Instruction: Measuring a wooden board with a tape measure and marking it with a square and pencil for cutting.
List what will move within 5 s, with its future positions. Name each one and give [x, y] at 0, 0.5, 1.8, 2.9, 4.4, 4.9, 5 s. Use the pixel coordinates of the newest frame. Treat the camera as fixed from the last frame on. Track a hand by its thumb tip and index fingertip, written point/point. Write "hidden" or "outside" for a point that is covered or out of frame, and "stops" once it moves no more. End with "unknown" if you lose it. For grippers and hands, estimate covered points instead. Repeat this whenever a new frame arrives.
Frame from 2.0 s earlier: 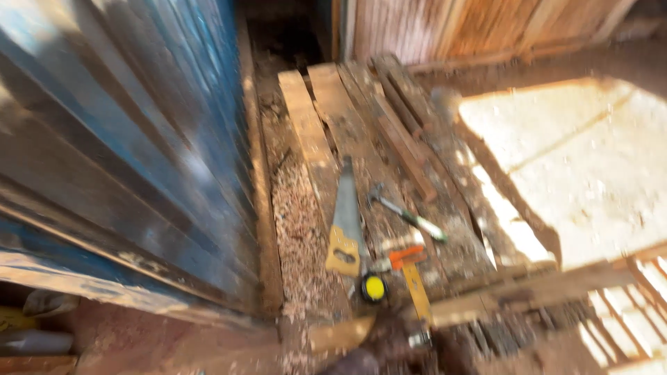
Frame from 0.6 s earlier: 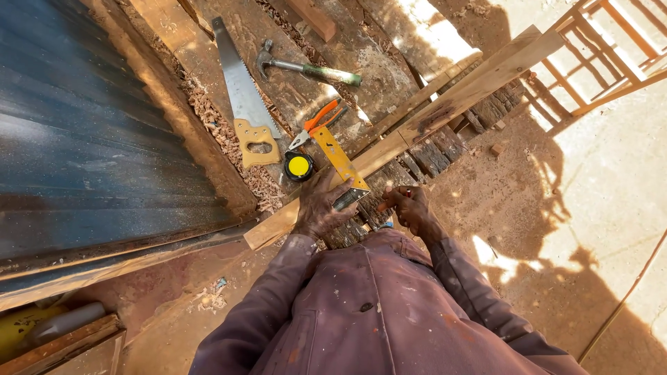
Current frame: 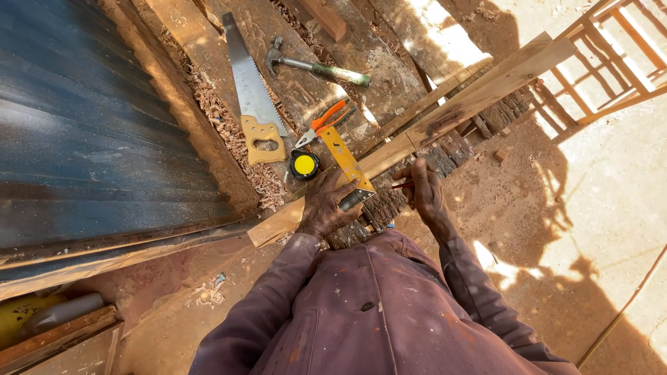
yellow try square with black handle: [348, 167] [346, 164] [358, 158] [361, 157] [362, 156] [358, 161] [358, 160]
red pencil: [400, 185] [385, 179] [408, 207] [412, 202] hidden hidden hidden
left hand: [365, 202]/[353, 168] [364, 203]/[354, 170] [370, 197]/[369, 169] [373, 196]/[373, 167] [374, 195]/[374, 165] [372, 197]/[372, 169] [370, 197]/[370, 169]
right hand: [420, 162]/[396, 180] [381, 181]/[378, 175] [408, 205]/[406, 203] [415, 198]/[410, 195] [400, 178]/[398, 185] [391, 187]/[388, 198] [381, 175]/[383, 191]

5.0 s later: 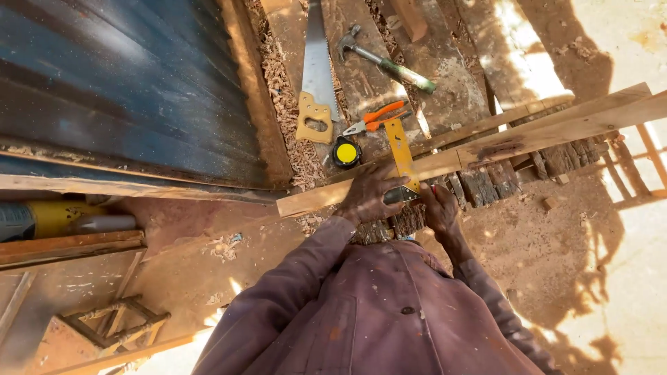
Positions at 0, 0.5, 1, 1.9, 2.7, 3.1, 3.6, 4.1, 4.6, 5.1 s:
yellow try square with black handle: [403, 162] [404, 161] [413, 163] [421, 159] [497, 142] [514, 125] [513, 126] [507, 127] stops
red pencil: hidden hidden [439, 190] [447, 187] [523, 174] [531, 165] [540, 158] [529, 161] stops
long wooden board: [460, 158] [460, 158] [459, 160] [460, 152] [465, 156] [482, 150] [477, 149] [474, 149] stops
left hand: [405, 202]/[413, 174] [375, 218]/[351, 173] [372, 201]/[346, 173] [359, 199]/[346, 179] [450, 192]/[420, 158] [511, 175]/[520, 146] [509, 178]/[510, 148] [507, 176]/[509, 149] stops
right hand: [422, 184]/[419, 201] [411, 185]/[417, 198] [423, 185]/[428, 197] [426, 179]/[426, 184] [503, 164]/[500, 171] [512, 152]/[508, 162] [517, 153]/[520, 163] [509, 157]/[510, 165] stops

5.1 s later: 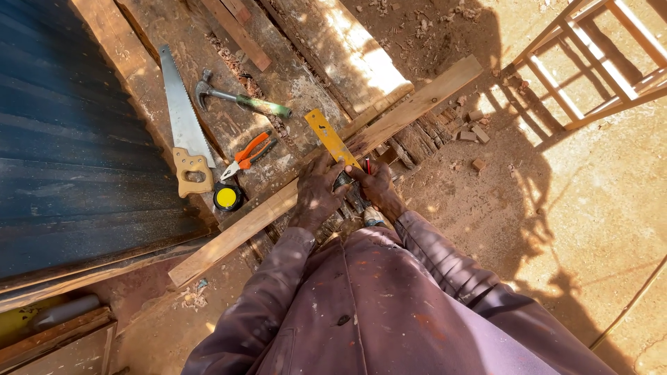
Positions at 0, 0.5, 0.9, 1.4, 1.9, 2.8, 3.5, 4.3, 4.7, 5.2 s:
red pencil: [368, 167] [368, 166] [383, 167] [347, 131] [359, 161] [401, 184] [397, 180] [393, 176] [377, 150] [374, 157]
left hand: [347, 185]/[343, 161] [347, 187]/[342, 162] [348, 187]/[340, 162] [349, 188]/[342, 162] [347, 188]/[340, 163] [358, 181]/[351, 153] [360, 178]/[353, 155] [357, 175]/[355, 156] [361, 175]/[356, 153] [363, 178]/[357, 157]
right hand: [347, 167]/[352, 174] [346, 167]/[353, 174] [391, 140]/[375, 152] [336, 136]/[347, 140] [357, 166]/[353, 160] [405, 182]/[401, 179] [400, 177]/[398, 175] [396, 173]/[394, 171] [378, 151]/[377, 145] [381, 154]/[371, 157]

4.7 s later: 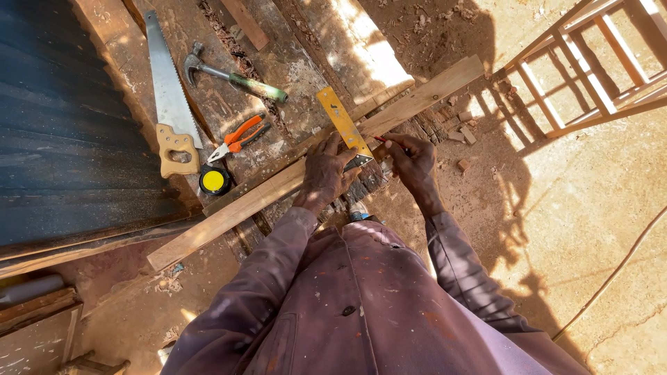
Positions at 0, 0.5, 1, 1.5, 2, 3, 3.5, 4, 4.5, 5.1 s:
yellow try square with black handle: [345, 125] [345, 126] [346, 124] [349, 131] [369, 117] [462, 59] [456, 60] stops
red pencil: [384, 141] [378, 148] [384, 179] [390, 211] [419, 206] [541, 141] [546, 123] [526, 65] [497, 60] [527, 117]
left hand: [361, 166]/[358, 143] [362, 169]/[357, 147] [362, 168]/[358, 147] [363, 171]/[360, 150] [382, 160]/[378, 135] [469, 106]/[467, 76] [465, 107]/[463, 78] [461, 108]/[462, 79] [460, 110]/[459, 80] [466, 106]/[463, 78]
right hand: [385, 141]/[383, 136] [386, 145]/[375, 147] [388, 150]/[384, 165] [397, 192]/[393, 204] [419, 182]/[409, 197] [541, 119]/[526, 132] [547, 108]/[525, 125] [532, 59]/[522, 63] [498, 62]/[495, 55] [532, 110]/[522, 117]

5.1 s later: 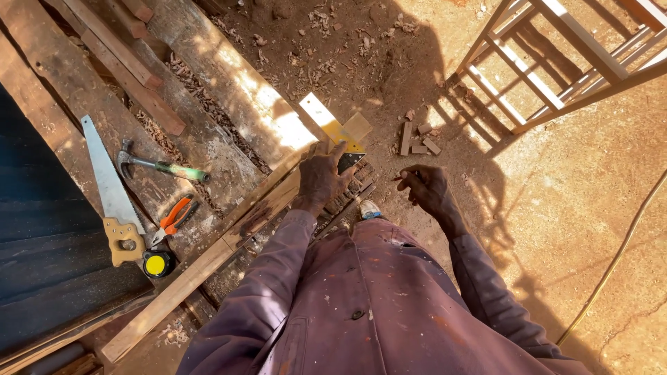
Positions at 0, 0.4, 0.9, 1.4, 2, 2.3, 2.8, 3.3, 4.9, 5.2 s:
yellow try square with black handle: [333, 128] [344, 120] [346, 119] [345, 117] [345, 118] [346, 119] [344, 117] [351, 116] [290, 213] [264, 262]
red pencil: [401, 178] [406, 183] [410, 184] [408, 183] [397, 145] [379, 131] [369, 123] [399, 170] hidden hidden
left hand: [354, 169]/[346, 142] [363, 160]/[356, 133] [365, 159]/[358, 131] stops
right hand: [402, 173]/[399, 176] [409, 178]/[406, 181] [412, 179]/[409, 182] [410, 176]/[408, 180] [406, 144]/[401, 141] [387, 138]/[381, 131] [376, 132]/[367, 126] [402, 150]/[404, 165] [320, 232]/[324, 226] [295, 282]/[297, 284]

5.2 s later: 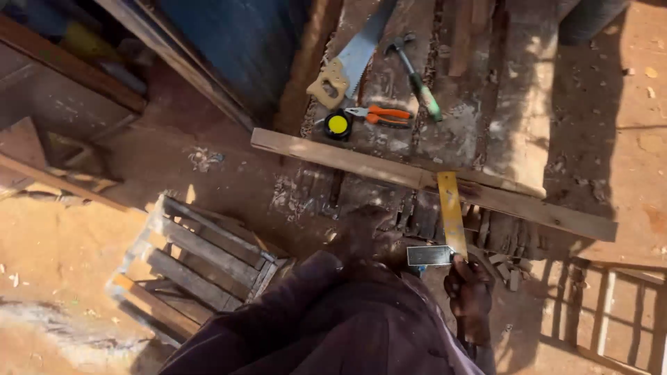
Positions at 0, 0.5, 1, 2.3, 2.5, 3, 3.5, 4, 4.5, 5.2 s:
yellow try square with black handle: [452, 221] [418, 177] [350, 160] [273, 141] [277, 141] [271, 145] [271, 179] [274, 188] [276, 188] [270, 186]
red pencil: hidden [459, 205] [399, 140] [280, 94] [285, 97] [284, 120] [284, 142] [286, 149] [281, 149] [273, 148]
long wooden board: [438, 183] [438, 183] [438, 183] [438, 183] [438, 183] [438, 183] [390, 195] [392, 194] stops
left hand: [400, 234]/[393, 218] [374, 225]/[365, 215] [376, 205]/[367, 204] [318, 119]/[310, 121] [319, 121]/[312, 126] [296, 149]/[284, 162] [303, 176]/[298, 194] [307, 169]/[305, 174] [316, 161]/[311, 159] [311, 161]/[305, 159]
right hand: [458, 257]/[457, 259] [438, 208]/[437, 201] [381, 154]/[381, 145] [274, 112]/[273, 110] [278, 114]/[280, 112] [271, 119]/[275, 117] [273, 155]/[277, 153] [280, 158]/[282, 157] [278, 158]/[273, 158] [269, 157]/[262, 156]

